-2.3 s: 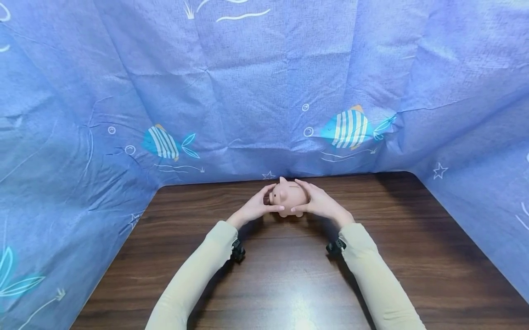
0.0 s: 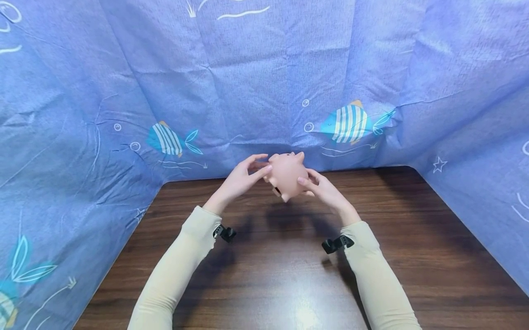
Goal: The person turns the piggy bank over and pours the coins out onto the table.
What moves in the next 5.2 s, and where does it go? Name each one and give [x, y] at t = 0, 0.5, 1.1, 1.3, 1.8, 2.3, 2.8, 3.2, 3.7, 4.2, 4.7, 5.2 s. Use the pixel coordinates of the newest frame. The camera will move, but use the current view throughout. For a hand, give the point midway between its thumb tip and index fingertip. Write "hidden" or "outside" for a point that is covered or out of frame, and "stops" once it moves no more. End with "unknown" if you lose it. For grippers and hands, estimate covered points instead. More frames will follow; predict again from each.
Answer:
round black plug: [277, 192] [278, 179] [283, 172] [286, 173] [282, 175] [282, 176] [286, 177] [284, 182] [281, 189] stops
left hand: [270, 162] [268, 158] [272, 159] [274, 161] [272, 157] [276, 175] [279, 175] [278, 181] [276, 188] stops

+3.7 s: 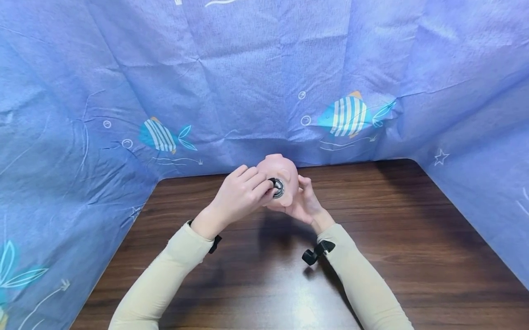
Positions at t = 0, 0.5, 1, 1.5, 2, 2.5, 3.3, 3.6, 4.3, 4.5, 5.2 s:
pink piggy bank: [278, 181] [280, 178] [280, 179] [279, 179] [281, 179] [285, 176] [290, 176] stops
round black plug: [275, 188] [277, 185] [278, 186] [276, 186] [277, 185] [240, 168] [194, 175] [201, 186] [207, 200] stops
left hand: [270, 186] [272, 185] [275, 185] [273, 184] [272, 183] [238, 169] [191, 177] [197, 187] [199, 201] stops
right hand: [285, 177] [290, 177] [290, 176] [289, 177] [289, 177] [295, 173] [300, 172] stops

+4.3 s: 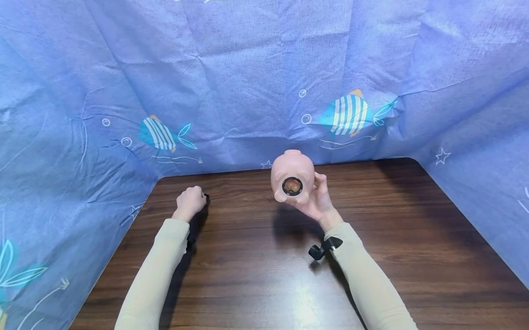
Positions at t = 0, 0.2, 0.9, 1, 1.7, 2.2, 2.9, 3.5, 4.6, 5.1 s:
pink piggy bank: [293, 177] [293, 176] [292, 177] [292, 177] [290, 178] [288, 179] [286, 180] [275, 180] [281, 178] [279, 172]
left hand: [199, 200] [199, 202] [202, 202] [203, 200] [244, 171] [266, 169] [269, 174] [259, 173] [267, 172] [266, 172]
right hand: [304, 172] [304, 172] [304, 172] [304, 173] [301, 174] [297, 174] [294, 176] [285, 178] [289, 177] [290, 175]

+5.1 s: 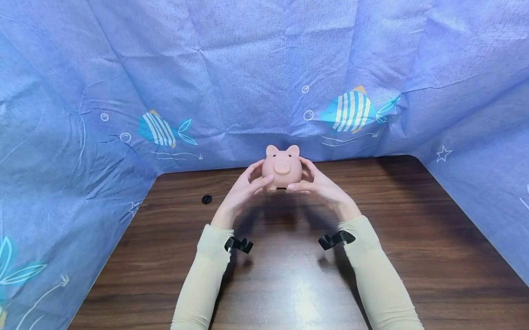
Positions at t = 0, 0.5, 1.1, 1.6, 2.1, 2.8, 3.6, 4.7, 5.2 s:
pink piggy bank: [282, 169] [282, 167] [282, 166] [282, 166] [282, 167] [280, 172] [279, 180] [280, 165] [279, 165]
left hand: [269, 169] [268, 169] [267, 170] [269, 171] [268, 171] [270, 176] [269, 186] [266, 169] [266, 168]

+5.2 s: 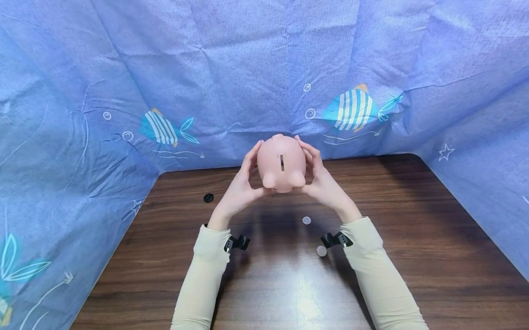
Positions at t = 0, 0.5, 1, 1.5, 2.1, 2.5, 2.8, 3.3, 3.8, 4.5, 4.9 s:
pink piggy bank: [281, 163] [282, 166] [280, 178] [280, 181] [284, 161] [284, 180] [285, 183] [282, 183] [282, 160] [286, 185] [286, 187]
left hand: [268, 166] [269, 170] [269, 182] [270, 185] [269, 168] [275, 182] [273, 184] [270, 182] [268, 165] [274, 182] [274, 180]
right hand: [296, 166] [294, 168] [288, 182] [288, 185] [298, 166] [295, 183] [293, 185] [293, 182] [293, 164] [292, 181] [291, 179]

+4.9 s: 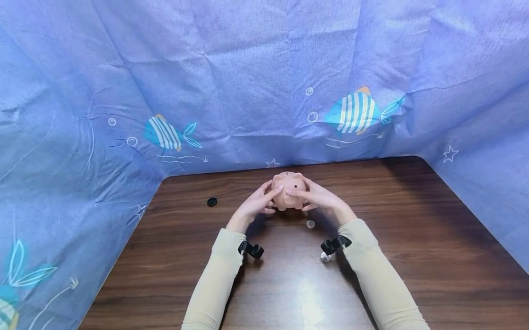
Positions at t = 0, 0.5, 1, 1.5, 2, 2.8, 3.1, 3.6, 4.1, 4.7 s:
pink piggy bank: [289, 191] [286, 162] [290, 185] [284, 156] [287, 179] [284, 158] [285, 173] [287, 183] [288, 161] [286, 160]
left hand: [277, 183] [272, 167] [280, 185] [269, 162] [277, 176] [270, 166] [274, 172] [278, 180] [277, 168] [273, 167]
right hand: [294, 182] [296, 168] [297, 181] [297, 163] [296, 174] [298, 164] [295, 170] [296, 178] [298, 166] [297, 165]

